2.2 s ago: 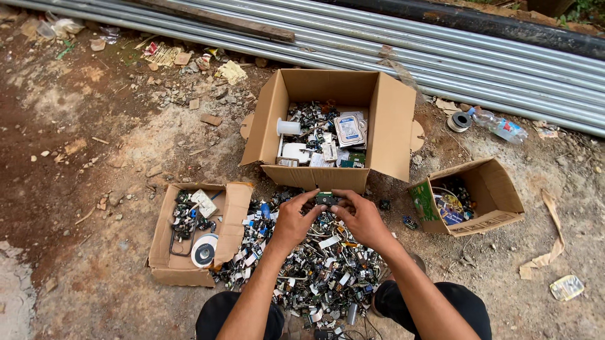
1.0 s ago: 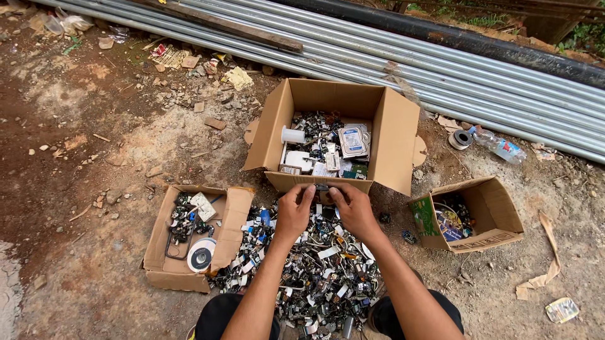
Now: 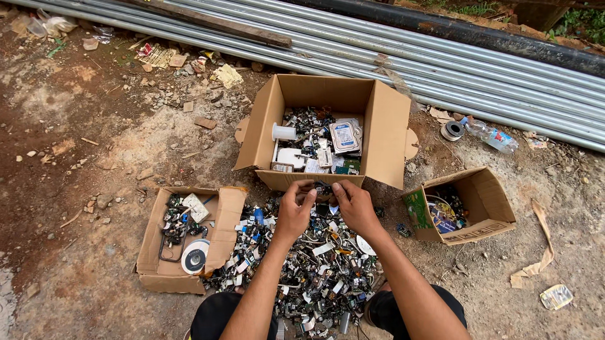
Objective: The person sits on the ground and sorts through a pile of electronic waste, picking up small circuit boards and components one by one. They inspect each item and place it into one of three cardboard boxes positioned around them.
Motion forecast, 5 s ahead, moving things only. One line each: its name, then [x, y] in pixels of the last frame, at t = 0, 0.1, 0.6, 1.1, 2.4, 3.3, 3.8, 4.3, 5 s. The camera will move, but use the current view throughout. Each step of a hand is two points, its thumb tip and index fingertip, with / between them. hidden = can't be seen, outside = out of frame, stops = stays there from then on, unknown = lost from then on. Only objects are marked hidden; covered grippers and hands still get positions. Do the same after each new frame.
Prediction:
left hand: [312, 190]/[312, 182] [309, 190]/[311, 176] [323, 199]/[316, 183] [319, 191]/[316, 186] [314, 190]/[317, 193] [325, 198]/[328, 192] [332, 204]/[323, 186] [320, 201]/[319, 186] [311, 189]/[317, 192]
right hand: [336, 184]/[331, 194] [336, 184]/[330, 194] [335, 183]/[330, 192] [339, 181]/[330, 187] [336, 186]/[329, 184] [337, 193]/[324, 184] [332, 186]/[323, 191] [334, 182]/[326, 177] [336, 181]/[324, 203]

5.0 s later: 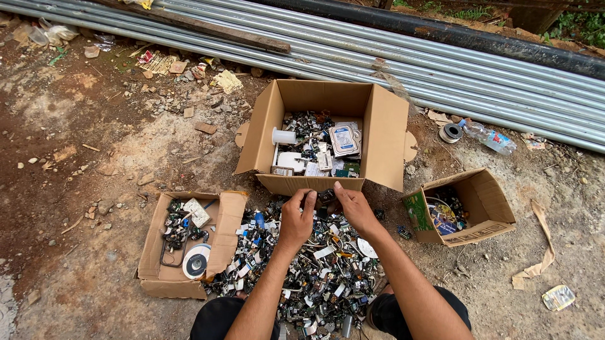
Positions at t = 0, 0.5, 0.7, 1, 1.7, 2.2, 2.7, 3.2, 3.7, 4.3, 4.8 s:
small green circuit board: [325, 196] [320, 197] [324, 194] [323, 191] [321, 199] [317, 196] [312, 143] hidden hidden hidden hidden
small black electronic component: hidden hidden hidden hidden hidden hidden hidden hidden [313, 282] [312, 268] [312, 201]
left hand: [312, 192]/[318, 195] [310, 193]/[315, 191] [316, 197]/[322, 190] [323, 199]/[329, 201] [318, 207]/[316, 220] [309, 227]/[299, 228] [304, 223]/[298, 227] [244, 193]/[250, 194] [236, 194]/[240, 193] [263, 210]/[265, 206] [299, 208]/[299, 189]
right hand: [336, 184]/[325, 206] [326, 191]/[323, 182] [329, 189]/[324, 184] [332, 188]/[324, 190] [327, 202]/[326, 190] [319, 190]/[322, 192] [311, 146]/[321, 132] [320, 273]/[317, 267] [310, 288]/[317, 278] [312, 258]/[315, 261] [325, 200]/[320, 188]

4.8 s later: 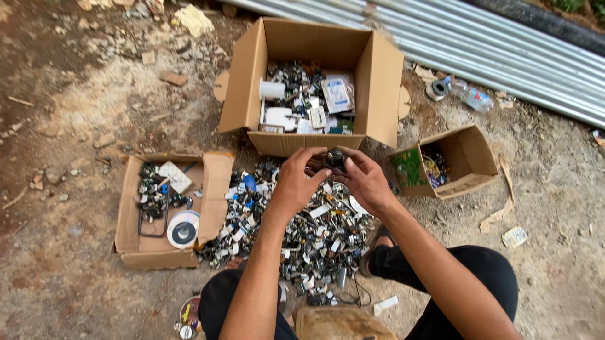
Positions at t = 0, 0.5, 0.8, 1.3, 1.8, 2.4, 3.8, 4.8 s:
small black electronic component: [335, 161] [334, 152] [339, 150] [337, 150] [336, 148] [336, 150] stops
left hand: [327, 170]/[323, 149] [326, 161]/[328, 146] [331, 157]/[327, 145] [331, 159]/[327, 152] [331, 161]/[328, 152] [334, 162]/[325, 152] [335, 163]/[324, 142] [328, 163]/[324, 147]
right hand: [348, 161]/[338, 148] [337, 158]/[343, 139] [339, 157]/[350, 141] [340, 157]/[346, 139] [340, 160]/[344, 146] [338, 164]/[346, 150] [338, 163]/[349, 140] [338, 164]/[348, 143]

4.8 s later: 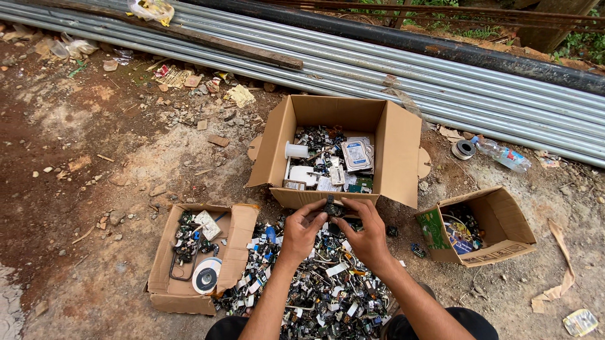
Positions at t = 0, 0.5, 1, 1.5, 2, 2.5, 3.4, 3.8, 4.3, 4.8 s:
small black electronic component: [333, 209] [331, 206] [328, 208] [265, 198] [180, 240] hidden hidden hidden hidden hidden
left hand: [327, 216]/[325, 201] [328, 214]/[325, 202] [320, 209]/[324, 199] [262, 201]/[261, 194] [176, 235]/[176, 236] [185, 221]/[188, 218] [281, 224]/[286, 220] [246, 219]/[256, 214] [239, 219]/[248, 212] [244, 215]/[251, 210]
right hand: [335, 218]/[344, 199] [344, 213]/[348, 204] [336, 217]/[340, 205] [333, 219]/[334, 199] [334, 228]/[333, 214] [334, 229]/[333, 214] [337, 289]/[337, 283] [292, 279]/[293, 275] [298, 279]/[301, 280] [315, 263]/[316, 258]

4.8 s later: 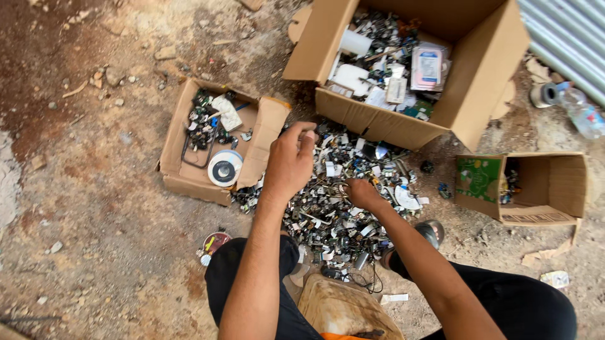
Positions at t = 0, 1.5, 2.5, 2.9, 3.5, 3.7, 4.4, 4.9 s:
U-shaped metal rod: [344, 190] [527, 122] [493, 195] [497, 202] [504, 191] [503, 191] [509, 167] [514, 151]
left hand: [310, 134]/[316, 127] [418, 140]/[409, 129] [411, 136]/[408, 133] [409, 142]/[410, 125] [414, 150]/[412, 121] [417, 150]/[413, 120] [409, 149]/[412, 144] [398, 137]/[399, 140]
right hand: [344, 188]/[344, 183] [438, 148]/[444, 129] [445, 138]/[436, 136] [449, 138]/[435, 141] [464, 135]/[449, 135] [458, 138]/[445, 130] [441, 145]/[440, 135] [427, 171]/[431, 150]

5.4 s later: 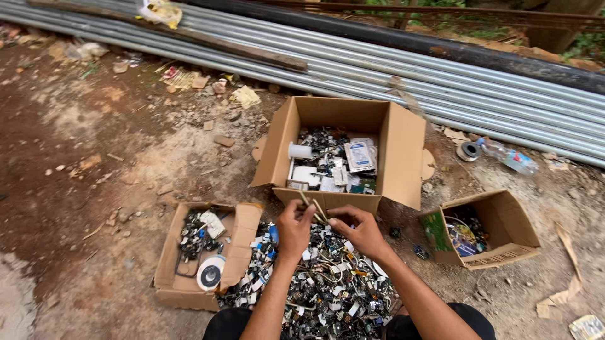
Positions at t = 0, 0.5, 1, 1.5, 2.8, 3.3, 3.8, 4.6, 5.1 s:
U-shaped metal rod: [315, 210] [325, 226] [339, 207] [333, 162] [327, 134] stops
U-shaped metal rod: hidden hidden hidden hidden [325, 265] [314, 228] [324, 211] [322, 223] [324, 234]
left hand: [313, 206]/[311, 205] [329, 217]/[327, 213] [307, 225]/[307, 214] [301, 225]/[306, 213] [257, 203]/[261, 194] [290, 219]/[291, 211] [311, 225]/[315, 221] [304, 211]/[320, 221] [312, 214]/[315, 223]
right hand: [329, 222]/[328, 213] [330, 228]/[324, 227] [344, 195]/[340, 199] [324, 160]/[336, 155] [323, 270]/[324, 270] [322, 223]/[319, 223] [334, 214]/[332, 207] [337, 224]/[331, 216] [339, 218]/[335, 226]

